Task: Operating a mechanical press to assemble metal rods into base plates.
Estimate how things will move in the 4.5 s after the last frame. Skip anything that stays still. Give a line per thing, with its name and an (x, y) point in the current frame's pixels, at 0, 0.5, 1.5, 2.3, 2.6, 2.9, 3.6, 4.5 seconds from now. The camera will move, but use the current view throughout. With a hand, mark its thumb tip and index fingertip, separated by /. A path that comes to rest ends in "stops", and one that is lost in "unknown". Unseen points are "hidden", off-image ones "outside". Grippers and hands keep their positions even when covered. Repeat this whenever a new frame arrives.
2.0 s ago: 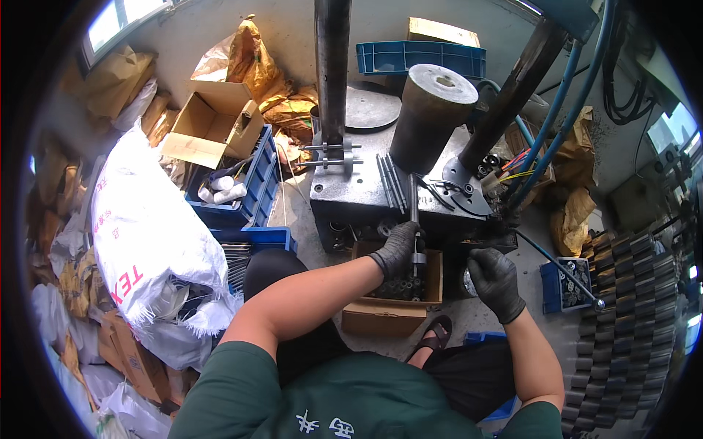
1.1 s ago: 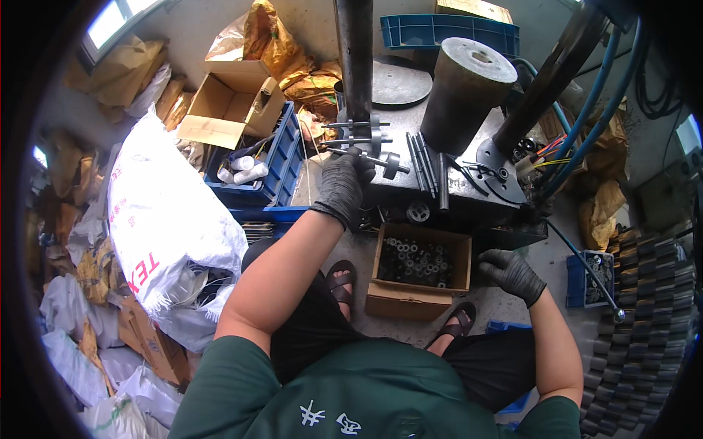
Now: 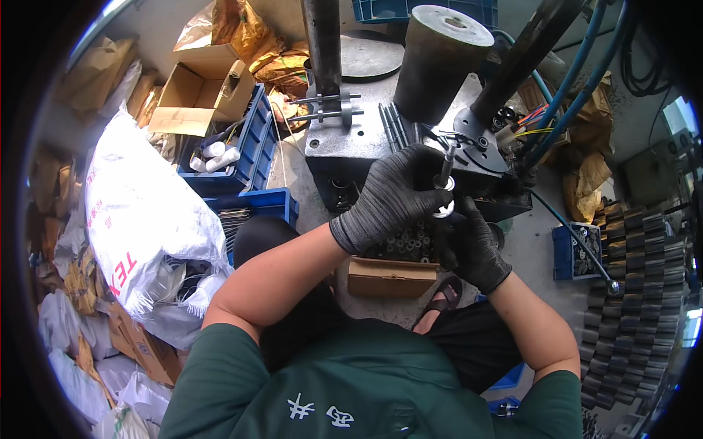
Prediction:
steel shaft assembly with collar and round plate: (444, 191) (396, 179) (340, 129) (342, 130) (323, 134) stops
left hand: (449, 195)/(441, 166) (401, 163)/(389, 152) (356, 141)/(332, 122) (357, 130)/(350, 106) (384, 155)/(376, 112) (389, 142)/(384, 120) (407, 147)/(410, 136) (403, 169)/(401, 155)
right hand: (468, 199)/(430, 208) (461, 199)/(437, 205) (458, 202)/(440, 204) (474, 205)/(456, 206) (469, 208)/(453, 206) (461, 215)/(449, 214) (418, 251)/(419, 239) (414, 262)/(415, 255)

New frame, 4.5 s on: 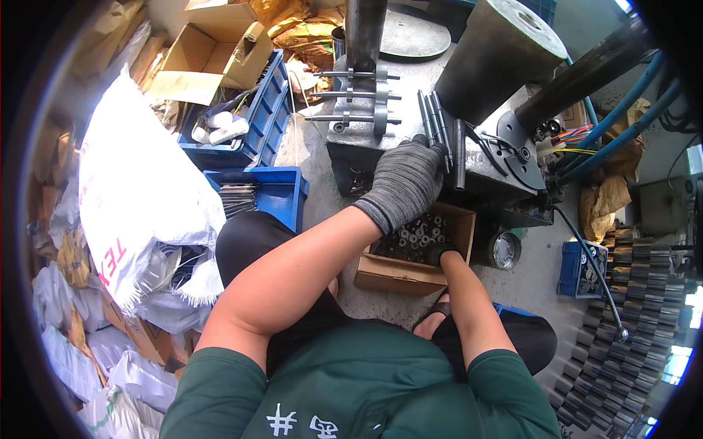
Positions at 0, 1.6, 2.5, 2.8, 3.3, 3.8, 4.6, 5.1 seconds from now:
steel rod: (425, 121) (490, 251) (483, 254) (483, 253) (489, 251) (503, 242) (524, 213) (520, 213)
small steel collar ring: hidden (517, 221) (506, 234) (505, 232) (513, 235) (497, 241) (522, 220) (518, 218)
left hand: (440, 170)/(438, 153) (465, 285)/(466, 266) (460, 279)/(468, 261) (459, 282)/(467, 262) (462, 278)/(468, 257) (466, 275)/(473, 255) (500, 261)/(516, 224) (503, 259)/(514, 236)
right hand: (424, 257)/(425, 250) (520, 235)/(521, 214) (520, 228)/(500, 218) (517, 229)/(499, 218) (526, 233)/(511, 208) (505, 239)/(488, 222) (446, 185)/(425, 185) (432, 188)/(433, 184)

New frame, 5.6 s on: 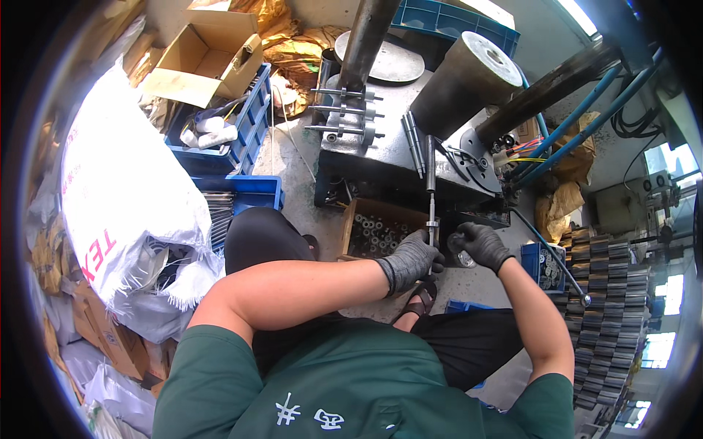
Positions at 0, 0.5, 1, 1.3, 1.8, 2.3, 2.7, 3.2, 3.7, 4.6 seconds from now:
dark steel sleeve tube: (431, 164) (431, 164) (429, 164) (428, 164) (430, 157) outside outside outside outside outside
steel rod: (432, 224) (425, 215) (432, 211) (433, 210) (420, 214) (484, 53) (482, 24) (490, 34) (484, 34) (493, 32)
round metal base plate with holes: (457, 243) (523, 90) (498, 57) stops
small steel collar ring: (432, 224) (426, 208) (431, 193) (430, 194) (424, 194) hidden hidden hidden hidden hidden
press lever with ball knob: (554, 252) (554, 252) (554, 252) (554, 252) (576, 259) (616, 262) (620, 240) (611, 236) (572, 260) (554, 265)
left hand: (441, 252)/(441, 243) (434, 238)/(432, 230) (437, 210)/(435, 211) (440, 206)/(433, 194) (429, 210)/(428, 187) (489, 54)/(486, 33) (487, 13)/outside (503, 24)/(502, 12) (500, 29)/(493, 24) (505, 32)/(496, 31)
right hand: (453, 241)/(458, 231) (527, 103)/(533, 91) (504, 67)/(506, 64) (522, 68)/(517, 60) (573, 254)/(574, 248) (595, 224)/(602, 224) (605, 167)/(622, 163) (601, 187)/(601, 187) (547, 292)/(548, 273) (537, 303)/(540, 305)

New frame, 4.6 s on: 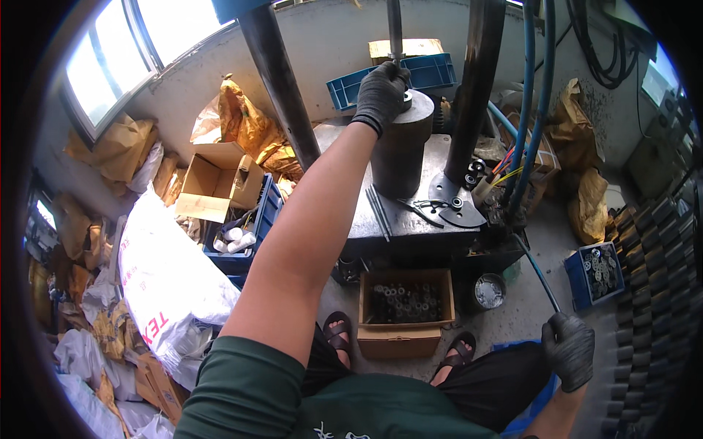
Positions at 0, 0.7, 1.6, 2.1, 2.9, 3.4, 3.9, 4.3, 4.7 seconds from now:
dark steel sleeve tube: (394, 26) (395, 42) stops
press lever with ball knob: (542, 281) (553, 263) (541, 284) (542, 278) (544, 275) (545, 275) (542, 272) (555, 246) (561, 203)
left hand: (406, 70)/(403, 74) (409, 73)/(406, 76) (393, 58)/(400, 65) (395, 66)/(403, 69) (394, 71)/(402, 76) (396, 72)/(404, 76) (397, 71)/(406, 74) (403, 69)/(406, 68) (407, 70)/(408, 67)
right hand: (549, 328)/(555, 329) (580, 273)/(580, 263) (550, 339)/(548, 334) (552, 336)/(548, 323) (559, 328)/(554, 316) (560, 326)/(555, 316) (563, 319)/(559, 309) (598, 231)/(593, 218) (583, 133)/(587, 126)

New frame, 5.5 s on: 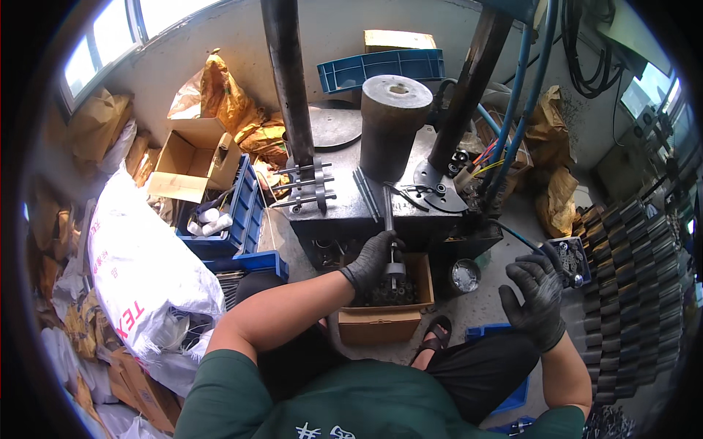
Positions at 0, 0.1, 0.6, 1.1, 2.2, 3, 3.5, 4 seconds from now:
steel rod: (392, 258) (394, 260) (398, 266) (400, 270) (359, 232) (308, 219) (297, 225) (297, 225)
round metal base plate with holes: (394, 270) (396, 268) (400, 275) (404, 287) (370, 248) (327, 219) stops
left hand: (393, 230)/(401, 242) (394, 235)/(401, 243) (396, 236)/(405, 248) (405, 258)/(411, 259) (371, 240)/(367, 232) (305, 217)/(313, 220) (387, 241)/(389, 216) (379, 230)/(379, 217)
right hand: (505, 282)/(513, 267) (475, 279)/(480, 265) (428, 274)/(422, 277) (427, 265)/(415, 273) (433, 251)/(415, 257) (440, 243)/(422, 245) (505, 242)/(494, 243) (476, 286)/(471, 283)

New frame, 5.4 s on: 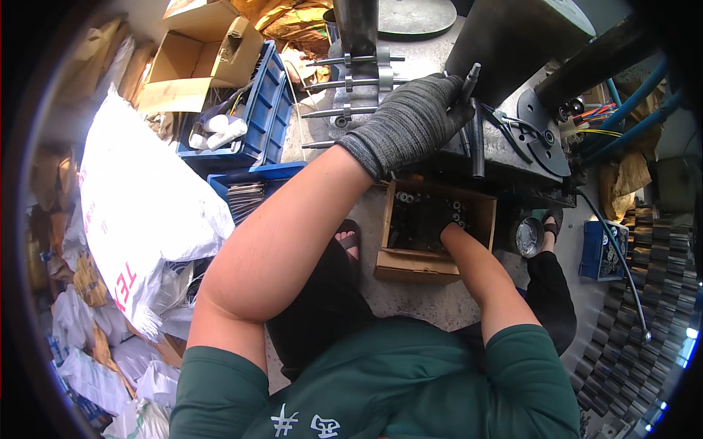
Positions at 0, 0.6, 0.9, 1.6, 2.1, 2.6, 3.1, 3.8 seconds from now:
steel rod: (466, 93) (462, 96) (476, 96) (474, 98) (535, 158) (549, 248) (538, 246) (545, 239)
left hand: (473, 111)/(456, 96) (466, 119)/(453, 104) (476, 114)/(462, 102) (471, 117)/(462, 105) (525, 187)/(523, 173) (517, 279)/(516, 255) (507, 270)/(509, 247) (511, 253)/(519, 231)
right hand: (415, 215)/(416, 200) (428, 226)/(429, 210) (434, 230)/(436, 218) (447, 241)/(446, 232) (551, 224)/(550, 209) (565, 221)/(563, 194) (561, 208)/(546, 193) (563, 213)/(542, 195)

